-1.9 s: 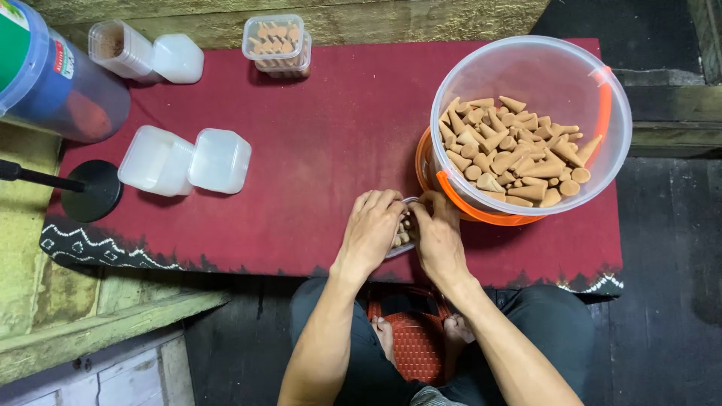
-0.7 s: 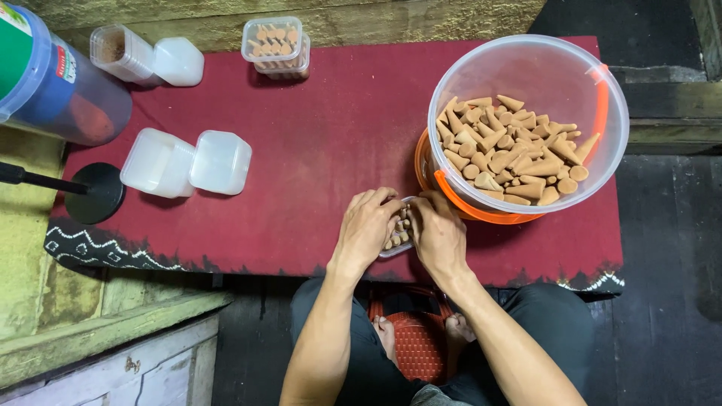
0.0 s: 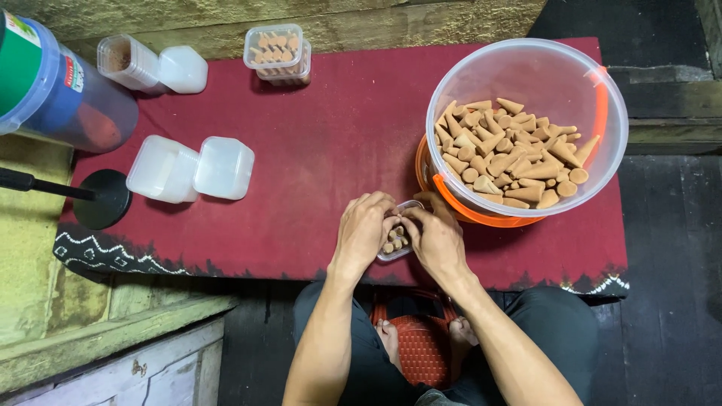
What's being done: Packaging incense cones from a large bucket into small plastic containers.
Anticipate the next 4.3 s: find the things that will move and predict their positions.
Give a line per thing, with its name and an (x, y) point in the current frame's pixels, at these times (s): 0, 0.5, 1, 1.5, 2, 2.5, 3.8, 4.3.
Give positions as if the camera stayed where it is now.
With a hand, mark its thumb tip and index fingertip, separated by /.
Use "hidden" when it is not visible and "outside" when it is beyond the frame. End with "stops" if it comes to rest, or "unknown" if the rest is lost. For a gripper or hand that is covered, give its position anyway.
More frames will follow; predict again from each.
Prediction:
right hand: (402, 221)/(402, 215) (422, 231)/(415, 227) (427, 225)/(419, 212) (419, 214)/(416, 210) (415, 215)/(410, 211) (416, 216)/(409, 210) (404, 216)/(405, 207) (402, 219)/(403, 213)

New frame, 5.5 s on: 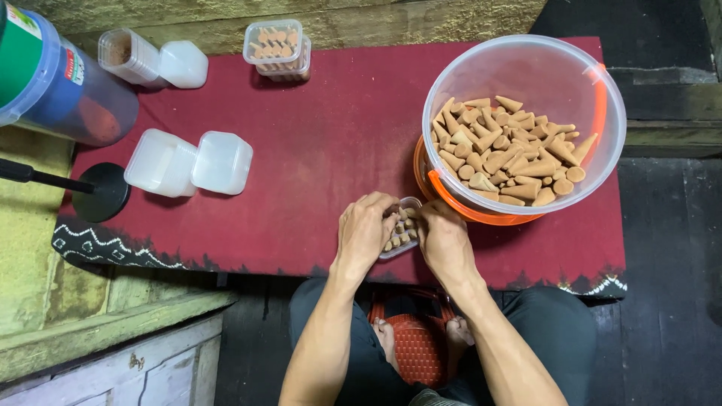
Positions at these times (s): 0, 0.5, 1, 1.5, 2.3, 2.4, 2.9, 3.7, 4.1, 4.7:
large clear plastic bucket of incense cones: (523, 125) (523, 125) (523, 125) (523, 125) (514, 144) (514, 145) (517, 152) (519, 156) (517, 136) (523, 128)
pale tan incense cone: hidden hidden (519, 220) (580, 136) (586, 152) (586, 152) (586, 152) (586, 152) (586, 152) hidden
left hand: (397, 219)/(398, 209) (402, 216)/(403, 206) (458, 220)/(452, 201) (488, 219)/(487, 193) (491, 236)/(484, 213) (487, 235)/(482, 215) (489, 242)/(480, 225) (493, 247)/(481, 232) (478, 232)/(482, 203) (378, 222)/(385, 213)
right hand: (420, 223)/(414, 217) (441, 232)/(429, 224) (523, 226)/(529, 220) (546, 168)/(559, 164) (504, 181)/(504, 175) (508, 181)/(510, 174) (516, 193)/(521, 181) (535, 198)/(539, 173) (541, 185)/(541, 165) (423, 247)/(413, 216)

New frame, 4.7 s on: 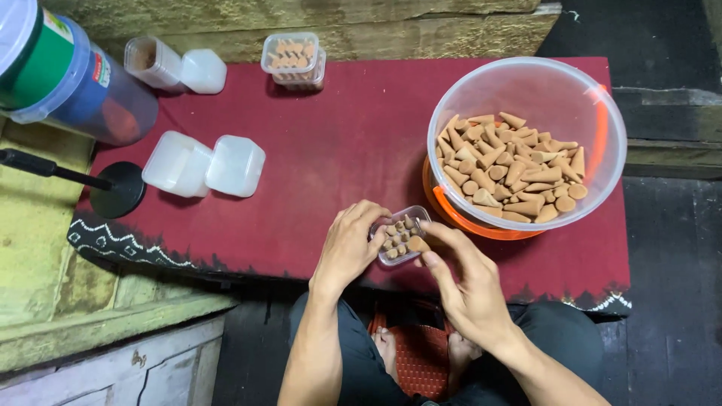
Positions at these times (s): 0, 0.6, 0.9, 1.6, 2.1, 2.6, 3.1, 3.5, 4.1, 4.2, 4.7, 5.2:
left hand: (383, 229)/(391, 221) (380, 237)/(378, 230) (385, 234)/(387, 230) (397, 235)/(404, 220) (400, 233)/(407, 218) (402, 232)/(407, 216) (402, 231)/(409, 215) (402, 233)/(408, 214) (410, 220)/(416, 206) (416, 220)/(420, 204) (405, 220)/(410, 209) (402, 230)/(411, 220)
right hand: (426, 254)/(418, 223) (421, 223)/(417, 203) (423, 224)/(414, 213) (425, 230)/(413, 214) (430, 233)/(415, 217) (430, 237)/(419, 223) (421, 234)/(418, 228) (414, 230)/(415, 222) (415, 243)/(419, 232) (419, 245)/(422, 235) (434, 244)/(426, 221) (436, 243)/(413, 218)

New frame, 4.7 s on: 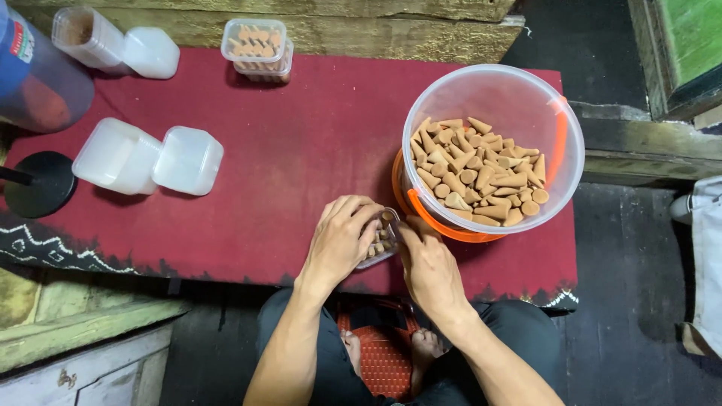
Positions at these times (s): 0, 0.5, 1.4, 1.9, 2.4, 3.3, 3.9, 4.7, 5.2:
left hand: (376, 223)/(381, 211) (372, 232)/(380, 222) (383, 227)/(386, 218) (365, 239)/(361, 230) (351, 246)/(351, 237) (348, 247)/(345, 242) (353, 229)/(360, 224) (469, 258)/(475, 225) (470, 257)/(470, 224)
right hand: (404, 247)/(396, 223) (406, 246)/(382, 220) (403, 240)/(383, 228) (372, 246)/(363, 232) (362, 246)/(353, 241) (363, 253)/(353, 245) (369, 257)/(357, 247) (499, 214)/(501, 209) (494, 221)/(493, 215)

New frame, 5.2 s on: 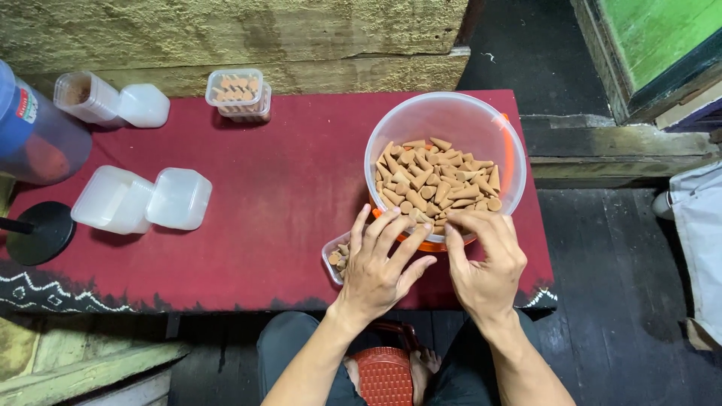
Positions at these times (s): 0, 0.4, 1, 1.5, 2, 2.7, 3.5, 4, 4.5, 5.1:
large clear plastic bucket of incense cones: (444, 168) (451, 186) (458, 205) (458, 204) (455, 196) (452, 167) (456, 161) stops
left hand: (435, 256)/(430, 226) (449, 273)/(428, 254) (450, 289)/(431, 282) (441, 287)/(429, 281) (425, 281)/(418, 277) (423, 237)/(429, 226) (325, 267)/(330, 262) (334, 264)/(337, 260) (334, 267)/(336, 269) (339, 268)/(336, 267)
right hand: (450, 221)/(448, 216) (449, 239)/(460, 223) (422, 221)/(443, 194) (424, 216)/(450, 223) (434, 204)/(440, 204) (445, 198)/(447, 177) (349, 275)/(343, 260) (342, 276)/(337, 265) (342, 278)/(340, 273) (350, 277)/(344, 280)

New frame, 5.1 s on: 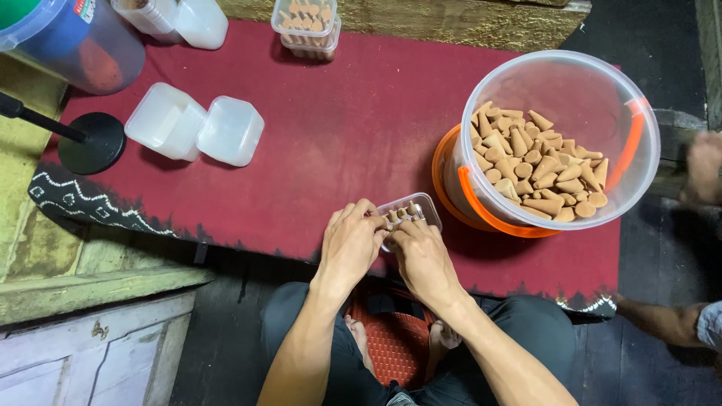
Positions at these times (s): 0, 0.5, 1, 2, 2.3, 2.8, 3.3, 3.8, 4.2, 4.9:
large clear plastic bucket of incense cones: (560, 141) (560, 141) (560, 141) (560, 141) (560, 141) (560, 141) (560, 141) (560, 141) (553, 148) (553, 182)
left hand: (385, 234)/(382, 233) (385, 234)/(383, 234) (386, 234)/(383, 236) (379, 230)/(380, 227) (382, 235)/(378, 230) (384, 237)/(379, 234) (383, 236)/(380, 228) (478, 229)/(488, 204) (503, 222)/(506, 203) (477, 259)/(497, 255)
right hand: (397, 247)/(390, 248) (399, 246)/(391, 247) (402, 241)/(391, 234) (405, 249)/(394, 232) (405, 249)/(391, 234) (403, 255)/(391, 234) (400, 257)/(389, 238) (506, 223)/(524, 217) (544, 219)/(565, 213) (514, 230)/(523, 232)

